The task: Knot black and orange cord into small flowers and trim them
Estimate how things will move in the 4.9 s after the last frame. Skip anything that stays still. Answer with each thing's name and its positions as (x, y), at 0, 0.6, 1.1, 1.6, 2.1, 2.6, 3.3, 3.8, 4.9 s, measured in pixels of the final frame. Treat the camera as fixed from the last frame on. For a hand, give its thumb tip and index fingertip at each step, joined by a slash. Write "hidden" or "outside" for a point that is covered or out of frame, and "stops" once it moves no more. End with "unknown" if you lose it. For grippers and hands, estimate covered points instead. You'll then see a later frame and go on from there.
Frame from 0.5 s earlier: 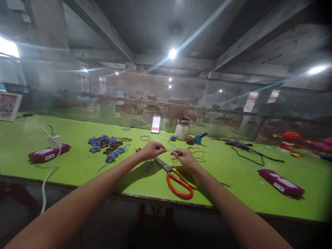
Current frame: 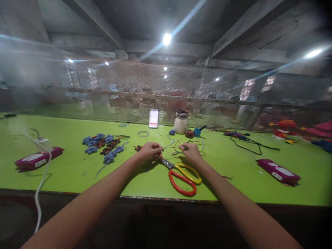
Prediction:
green-handled crochet hook: (185, 147) (187, 148) (178, 142) (183, 134) (184, 135) (185, 139) (177, 147) (175, 148) (177, 145)
black and orange cord: (175, 149) (174, 150) (169, 143) (171, 139) (171, 140) (172, 145) (167, 144) stops
left hand: (165, 150)/(163, 153) (157, 143)/(159, 145) (164, 142)/(167, 140) (165, 141)/(165, 144) (168, 150)/(165, 151) (165, 153)/(165, 157) (161, 138)/(163, 141) (160, 135)/(161, 139) (161, 142)/(162, 139)
right hand: (179, 147)/(179, 145) (181, 146)/(180, 150) (170, 141)/(169, 145) (175, 133)/(175, 138) (176, 133)/(175, 138) (178, 137)/(178, 141) (169, 146)/(171, 152) (169, 148)/(169, 153) (174, 143)/(171, 146)

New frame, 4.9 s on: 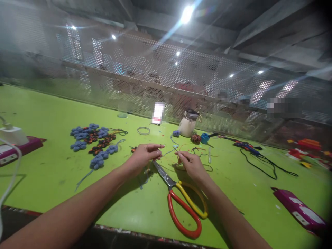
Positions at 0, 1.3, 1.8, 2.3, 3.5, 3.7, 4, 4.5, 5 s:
green-handled crochet hook: (183, 156) (190, 157) (190, 155) (192, 154) (186, 152) (179, 155) (186, 156) (183, 158) (183, 159)
black and orange cord: (169, 153) (177, 164) (179, 163) (177, 160) (177, 162) (173, 159) (174, 162) stops
left hand: (164, 152)/(166, 147) (163, 161)/(165, 159) (171, 183)/(180, 183) (168, 173)/(174, 173) (169, 156)/(172, 162) (170, 157)/(173, 164) (170, 161)/(172, 167) (166, 158)/(172, 166) (172, 163)/(172, 173)
right hand: (179, 154)/(175, 156) (178, 156)/(176, 157) (181, 156)/(181, 156) (184, 155)/(183, 155) (181, 152)/(177, 155) (175, 156)/(170, 157) (178, 158)/(179, 162) (175, 159)/(176, 162) (174, 161)/(175, 163)

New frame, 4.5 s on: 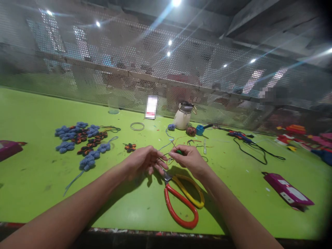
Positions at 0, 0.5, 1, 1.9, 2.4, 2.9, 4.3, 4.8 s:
green-handled crochet hook: (178, 151) (178, 152) (178, 152) (172, 158) (173, 156) (174, 150) (178, 151) (177, 152)
black and orange cord: (167, 157) (168, 158) (168, 152) (168, 162) (164, 158) (166, 152) (166, 150) (165, 152)
left hand: (160, 153)/(168, 161) (167, 158)/(167, 168) (162, 151)/(167, 155) (169, 164)/(171, 171) (165, 156)/(166, 164) (164, 151)/(167, 154) (161, 148)/(166, 148) (166, 152)/(168, 152)
right hand: (170, 154)/(171, 156) (169, 155)/(171, 158) (170, 153)/(171, 157) (165, 161)/(168, 166) (165, 157)/(166, 162) (169, 150)/(167, 157) (170, 151)/(166, 152) (168, 153)/(170, 156)

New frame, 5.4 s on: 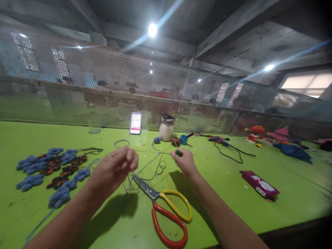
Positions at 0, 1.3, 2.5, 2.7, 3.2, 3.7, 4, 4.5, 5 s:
green-handled crochet hook: (179, 153) (197, 146) (188, 147) (190, 146) (180, 153) (180, 154) (174, 162) (168, 167) (169, 166)
black and orange cord: (158, 156) (152, 146) (149, 151) (154, 151) (154, 155) (152, 155) (150, 158) (149, 162) (150, 168)
left hand: (128, 150)/(128, 163) (112, 145)/(106, 132) (119, 149)/(113, 127) (118, 148)/(119, 146) (123, 148)/(133, 137) (124, 148)/(125, 164) (133, 156)/(135, 144) (136, 154)/(142, 149) (140, 168)/(133, 178)
right hand: (171, 151)/(176, 156) (190, 142)/(191, 146) (179, 148)/(182, 149) (180, 149)/(183, 148) (171, 156)/(174, 157) (170, 158)/(174, 161) (167, 169)/(170, 170) (161, 175)/(165, 176) (161, 173)/(164, 175)

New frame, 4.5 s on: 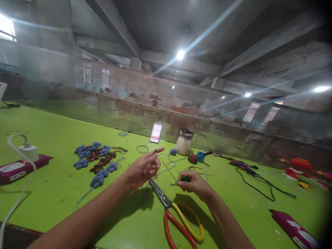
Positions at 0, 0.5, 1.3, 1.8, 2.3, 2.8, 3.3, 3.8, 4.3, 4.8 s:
green-handled crochet hook: (184, 178) (185, 177) (173, 186) (179, 176) (171, 180) (170, 188) (174, 188) (172, 185) (169, 183) (174, 184)
black and orange cord: (168, 169) (168, 175) (162, 173) (161, 174) (163, 177) (163, 185) (163, 182) (162, 180) (163, 177) (164, 175)
left hand: (159, 158)/(163, 156) (159, 172)/(153, 179) (167, 180)/(166, 160) (165, 186)/(169, 167) (165, 190)/(173, 172) (163, 191)/(170, 184) (164, 186)/(168, 181) (166, 181)/(168, 175) (166, 179)/(168, 171) (166, 179)/(169, 170)
right hand: (177, 184)/(179, 186) (177, 182)/(179, 185) (165, 186)/(166, 193) (174, 178)/(169, 175) (171, 184)/(171, 181) (171, 189)/(175, 194) (169, 190)/(166, 191) (168, 187)/(164, 188) (169, 185)/(166, 186) (168, 185)/(167, 185)

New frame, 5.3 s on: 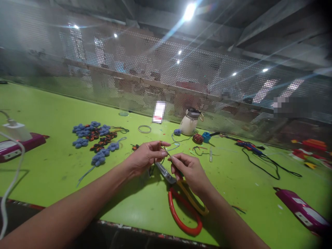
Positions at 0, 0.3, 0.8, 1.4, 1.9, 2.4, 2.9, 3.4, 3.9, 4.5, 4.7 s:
green-handled crochet hook: (174, 161) (175, 161) (174, 160) (174, 159) (174, 161) (174, 161) (173, 162) (174, 171) (174, 168) (181, 160) (179, 160)

